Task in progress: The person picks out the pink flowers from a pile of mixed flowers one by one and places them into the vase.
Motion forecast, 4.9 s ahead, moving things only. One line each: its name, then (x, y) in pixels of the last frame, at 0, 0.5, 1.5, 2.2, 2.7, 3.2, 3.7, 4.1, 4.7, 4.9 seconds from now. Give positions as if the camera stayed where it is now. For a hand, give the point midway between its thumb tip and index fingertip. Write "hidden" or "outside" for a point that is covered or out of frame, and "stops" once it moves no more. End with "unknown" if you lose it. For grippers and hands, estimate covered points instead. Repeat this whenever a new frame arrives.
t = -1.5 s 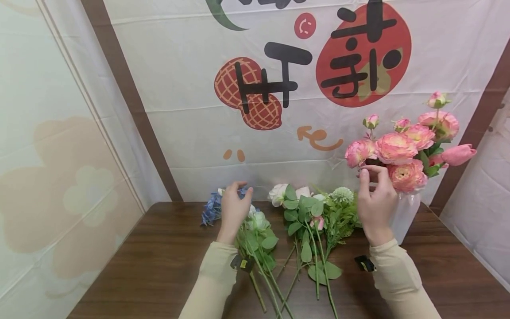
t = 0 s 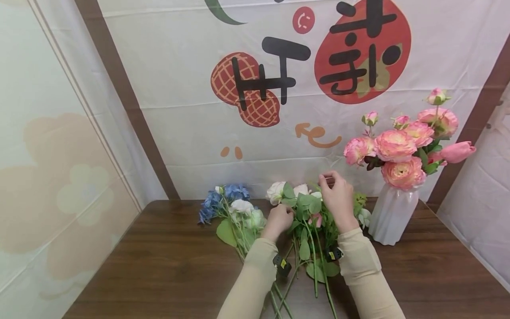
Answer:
pink rose with dark leaves: hidden hidden hidden hidden (285, 196) (286, 196) (287, 193) (290, 189) (292, 179) (292, 174)
cream-white flower with stem: (276, 192) (274, 197) (272, 195) (267, 195) (259, 200) stops
left hand: (282, 214) (285, 223) (285, 215) (272, 210) (276, 209) (282, 212) (278, 205) (279, 205) (283, 195) (283, 192)

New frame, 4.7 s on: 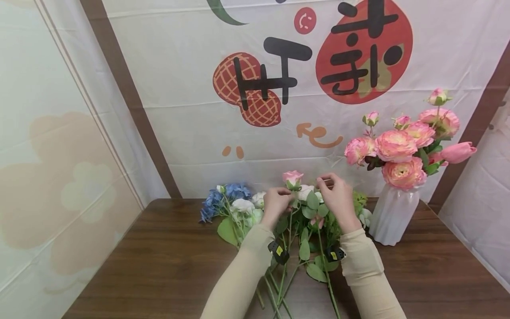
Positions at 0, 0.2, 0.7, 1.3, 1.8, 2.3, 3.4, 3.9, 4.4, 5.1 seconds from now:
pink rose with dark leaves: (293, 179) (293, 173) (285, 168) (270, 160) (268, 159) (268, 160) (297, 145) (327, 131) (360, 117) (403, 95)
left hand: (284, 194) (284, 191) (280, 186) (272, 176) (272, 175) (273, 175) (260, 179) (240, 184) (221, 183) (202, 190)
right hand: (306, 179) (303, 179) (300, 178) (292, 179) (286, 185) (287, 188) (316, 174) (346, 163) (374, 152) (408, 137)

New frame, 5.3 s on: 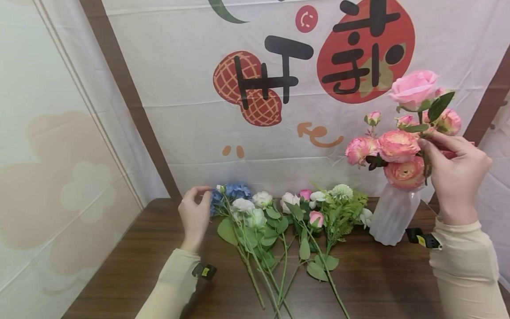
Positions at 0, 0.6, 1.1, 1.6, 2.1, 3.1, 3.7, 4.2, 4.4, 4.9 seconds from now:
pink rose with dark leaves: (414, 90) (452, 85) (472, 95) (489, 96) (462, 112) (448, 116) (443, 124) (439, 134) (437, 138) (435, 142)
left hand: (199, 190) (196, 191) (195, 192) (191, 200) (185, 206) (184, 213) (178, 217) (172, 220) (170, 221) unknown
right hand: (413, 134) (424, 133) (429, 143) (439, 144) (428, 153) (426, 140) (423, 149) (422, 157) (421, 162) (420, 167)

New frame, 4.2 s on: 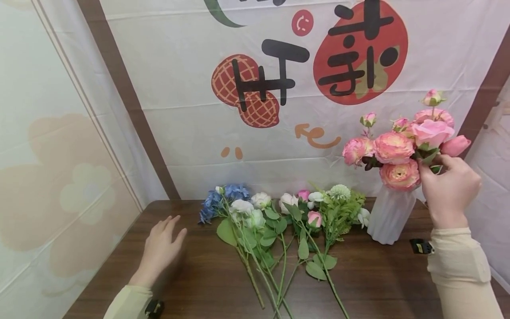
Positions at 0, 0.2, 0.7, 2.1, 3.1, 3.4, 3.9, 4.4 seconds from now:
pink rose with dark leaves: (432, 135) (430, 139) (429, 143) (428, 149) stops
right hand: (416, 157) (416, 162) (415, 167) (412, 180) (420, 167) (411, 164) (371, 171) (340, 183)

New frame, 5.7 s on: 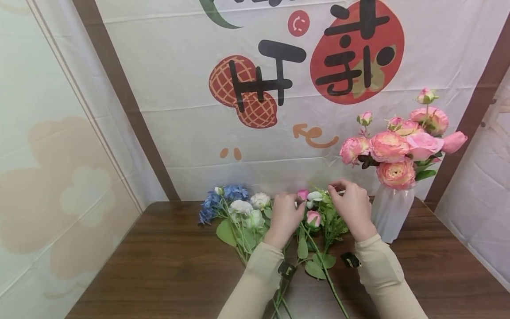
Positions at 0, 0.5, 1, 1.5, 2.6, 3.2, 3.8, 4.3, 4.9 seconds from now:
pink rose with leafy stem: (314, 218) (314, 218) (314, 220) (313, 219) (311, 222) (309, 207) (303, 198) (297, 192) (288, 183)
left hand: (294, 203) (307, 219) (301, 232) (298, 234) (294, 240) (291, 231) (289, 223) (286, 216) (282, 205)
right hand: (318, 186) (323, 184) (325, 183) (326, 183) (328, 182) (329, 183) (328, 183) (326, 184) (322, 186)

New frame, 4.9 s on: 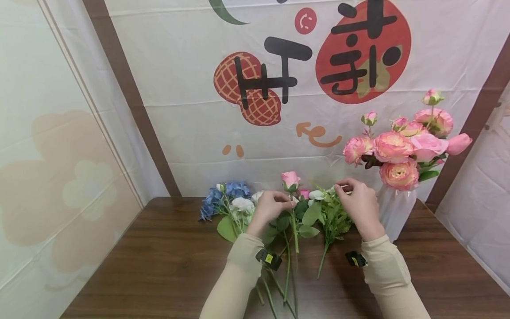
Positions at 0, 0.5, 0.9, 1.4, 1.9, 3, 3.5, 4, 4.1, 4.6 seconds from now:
pink rose with leafy stem: (291, 181) (281, 173) (281, 172) (277, 168) (267, 165) (266, 163) (268, 160) (280, 153) (285, 150) (298, 147)
left hand: (284, 203) (282, 196) (283, 194) (283, 190) (278, 183) (280, 178) (281, 179) (256, 183) (252, 185) (234, 191)
right hand: (324, 185) (324, 185) (320, 186) (314, 186) (305, 189) (302, 197) (304, 195) (315, 188) (320, 186) (337, 177)

